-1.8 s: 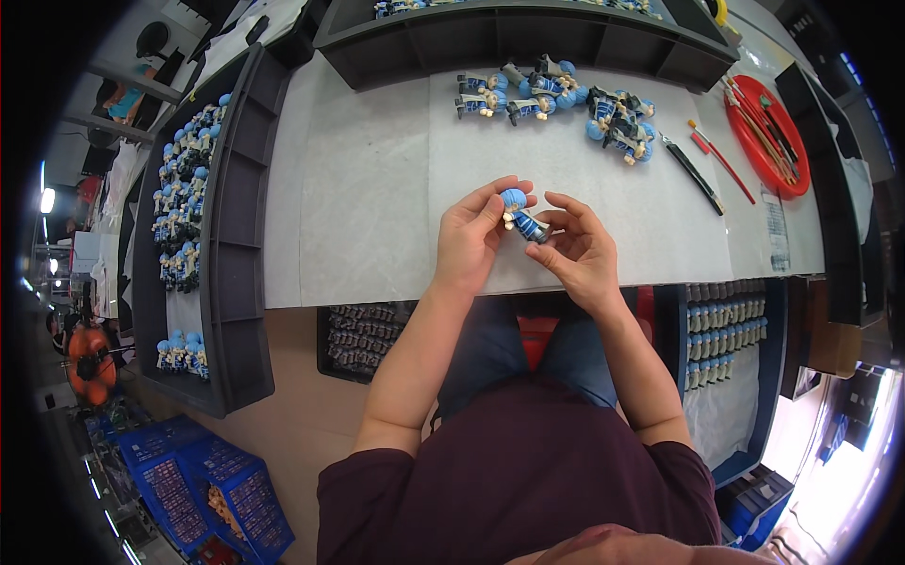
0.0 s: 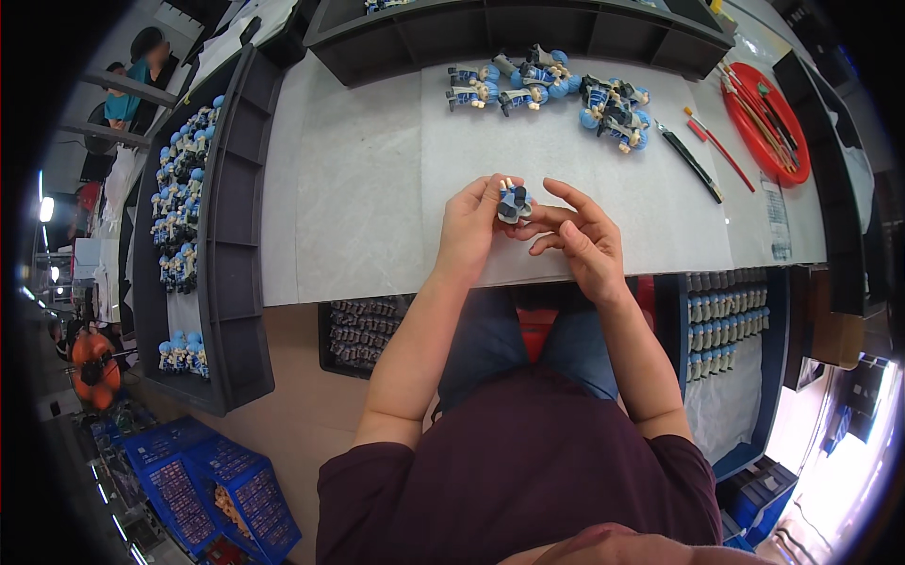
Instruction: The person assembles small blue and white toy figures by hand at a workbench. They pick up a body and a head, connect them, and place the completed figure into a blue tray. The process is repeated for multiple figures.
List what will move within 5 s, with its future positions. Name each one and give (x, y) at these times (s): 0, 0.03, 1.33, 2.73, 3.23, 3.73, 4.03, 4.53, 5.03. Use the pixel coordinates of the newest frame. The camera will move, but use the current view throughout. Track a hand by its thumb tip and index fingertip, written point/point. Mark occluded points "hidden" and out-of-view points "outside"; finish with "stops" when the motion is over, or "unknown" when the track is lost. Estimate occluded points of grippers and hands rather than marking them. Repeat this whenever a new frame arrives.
blue-haired toy figure: (513, 203) (513, 204) (524, 201) (524, 205) (522, 207) (521, 205) (523, 206) (530, 214) (534, 222)
left hand: (496, 176)/(520, 186) (496, 176)/(520, 186) (499, 189)/(506, 170) (506, 203)/(506, 175) (508, 206)/(505, 177) (506, 204)/(504, 175) (509, 208)/(507, 179) (532, 232)/(520, 199) (534, 241)/(518, 210)
right hand: (566, 223)/(548, 181) (565, 223)/(547, 181) (529, 232)/(548, 188) (537, 221)/(548, 187) (548, 222)/(548, 182) (552, 214)/(558, 176) (553, 214)/(559, 175) (560, 209)/(560, 177) (573, 208)/(576, 183)

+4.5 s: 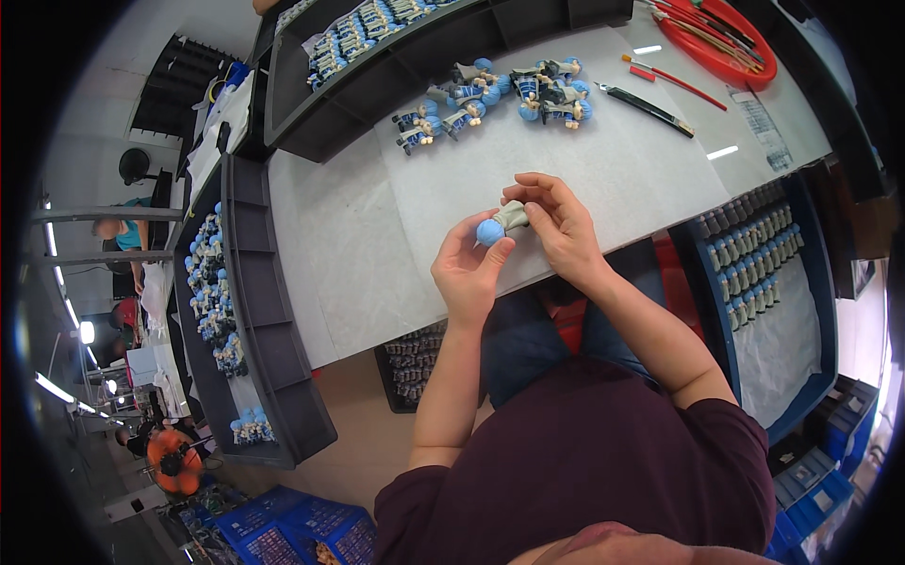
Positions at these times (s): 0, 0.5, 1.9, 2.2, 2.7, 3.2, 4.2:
blue-haired toy figure: (502, 223) (508, 229) (517, 229) stops
small red and grey eraser block: (642, 73) (642, 73) (598, 128) (576, 171) (559, 193) (545, 196) (529, 197)
left hand: (509, 240)/(488, 213) (516, 247)/(491, 224) (526, 242)/(504, 228) (529, 244)/(506, 227) (532, 250)/(512, 223) stops
right hand: (529, 208)/(519, 179) (539, 204)/(533, 179) (609, 129)/(601, 113) (578, 176)/(569, 151) (553, 196)/(563, 178) (538, 198)/(556, 180) (532, 207)/(545, 190)

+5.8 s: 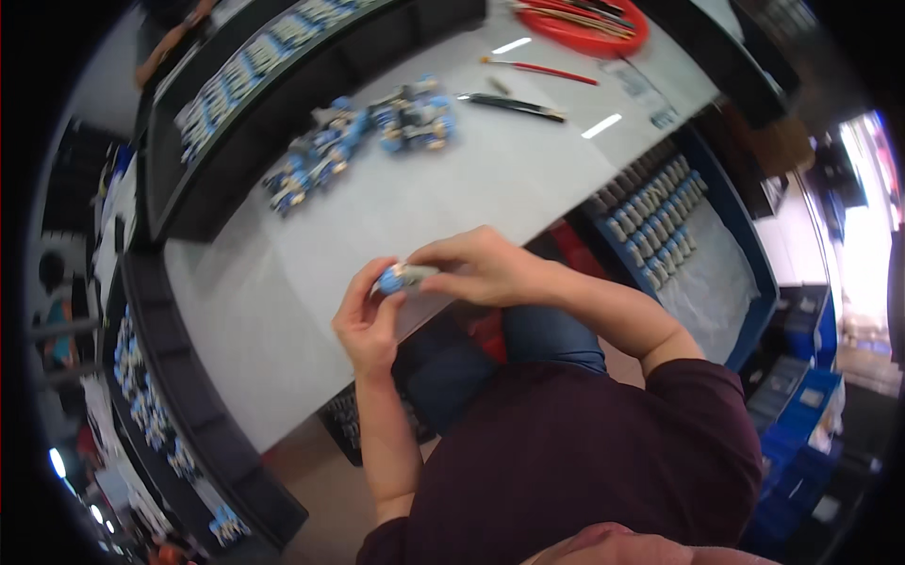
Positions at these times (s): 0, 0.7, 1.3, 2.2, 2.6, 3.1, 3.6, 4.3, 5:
blue-haired toy figure: (404, 277) (690, 235) (695, 239) hidden hidden hidden hidden hidden hidden
blue-haired toy figure: (330, 164) (330, 164) (330, 164) (398, 234) (402, 252) (386, 253) (388, 252) (391, 249) (393, 245)
left hand: (400, 294)/(384, 261) (398, 287)/(384, 260) (414, 267)/(410, 250) (407, 257)/(372, 229) (370, 268)/(364, 244) (353, 267)/(349, 242) (352, 268)/(351, 243) (358, 269)/(349, 246) (364, 271)/(348, 247)
right hand: (434, 285)/(418, 259) (695, 237)/(700, 235) (691, 228)/(705, 228) (421, 258)/(409, 222) (404, 256)/(387, 233) (397, 285)/(379, 243) (399, 275)/(382, 238) stops

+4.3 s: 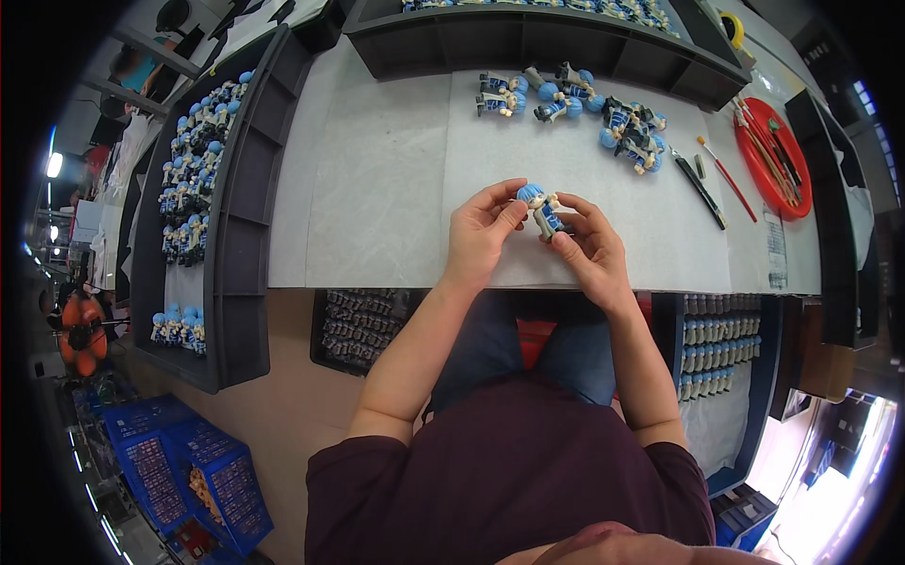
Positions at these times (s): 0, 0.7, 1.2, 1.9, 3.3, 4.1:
small red and grey eraser block: (700, 165) (700, 165) (700, 165) hidden (698, 164) (563, 237)
blue-haired toy figure: (542, 212) (544, 210) (545, 214) (538, 212) (541, 227) (544, 246)
left hand: (523, 204)/(525, 182) (523, 210)/(523, 182) (527, 206)/(528, 186) (522, 216)/(521, 179) (546, 237)/(540, 216) (554, 247)/(547, 235)
right hand: (554, 236)/(558, 196) (553, 238)/(561, 195) (551, 241)/(566, 195) (550, 239)/(568, 193) (711, 164)/(715, 155) (578, 229)/(577, 211)

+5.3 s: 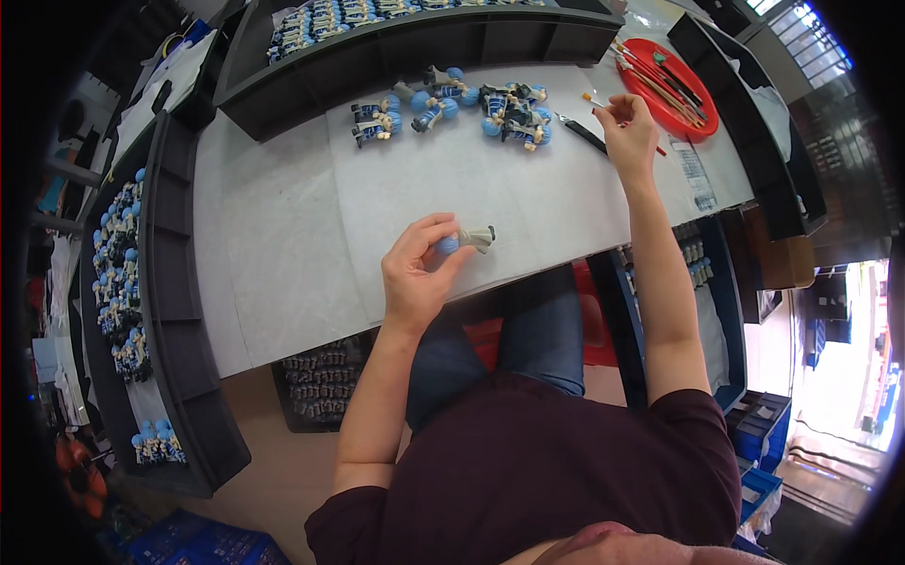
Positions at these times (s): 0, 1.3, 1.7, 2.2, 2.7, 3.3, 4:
blue-haired toy figure: (464, 242) (456, 234) (451, 239) (541, 216) (703, 307) (706, 301) hidden
left hand: (465, 250)/(456, 223) (428, 230)/(433, 205) (425, 235)/(431, 207) (418, 235)/(421, 222) (410, 235)/(410, 221) (429, 239)/(431, 223) (454, 240)/(456, 225)
right hand: (599, 112)/(610, 102) (472, 268)/(484, 205) (469, 270)/(478, 211) (542, 239)/(560, 214) (704, 312)/(707, 310) (706, 296)/(713, 298) (539, 160)/(552, 135)

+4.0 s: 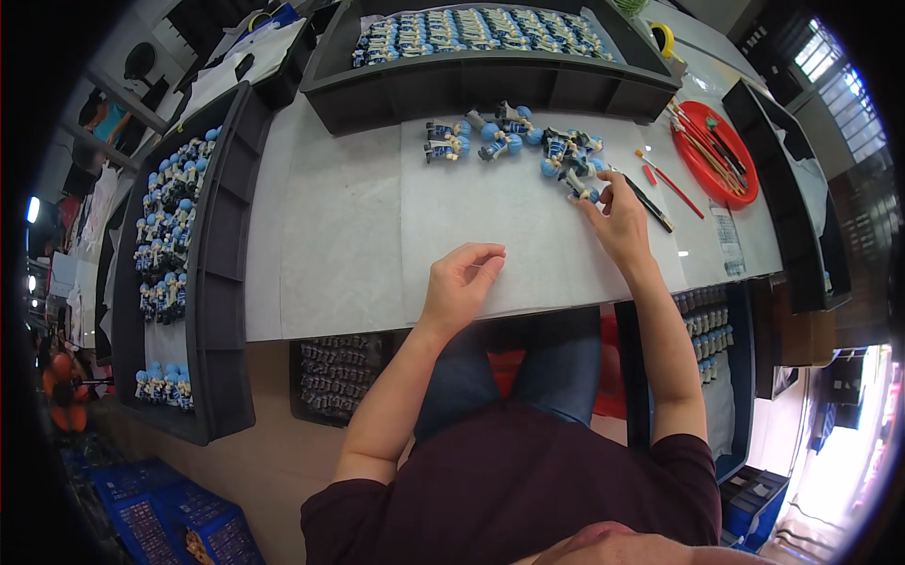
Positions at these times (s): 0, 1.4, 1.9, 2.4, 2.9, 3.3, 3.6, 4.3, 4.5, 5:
blue-haired toy figure: (577, 182) (484, 252) (486, 253) (489, 252) stops
left hand: (497, 263)/(501, 250) (466, 238)/(477, 222) (468, 238)/(478, 220) (471, 239)/(479, 224) (467, 236)/(481, 224) (477, 240)/(480, 225) (473, 241)/(475, 222) (478, 251)/(484, 222) (482, 253)/(486, 225) (481, 257)/(481, 223)
right hand: (585, 204)/(600, 183) (516, 263)/(508, 257) (506, 275)/(508, 256) (503, 283)/(510, 250) (508, 278)/(514, 246) (511, 278)/(519, 239) (513, 270)/(521, 233) (515, 271)/(530, 229) stops

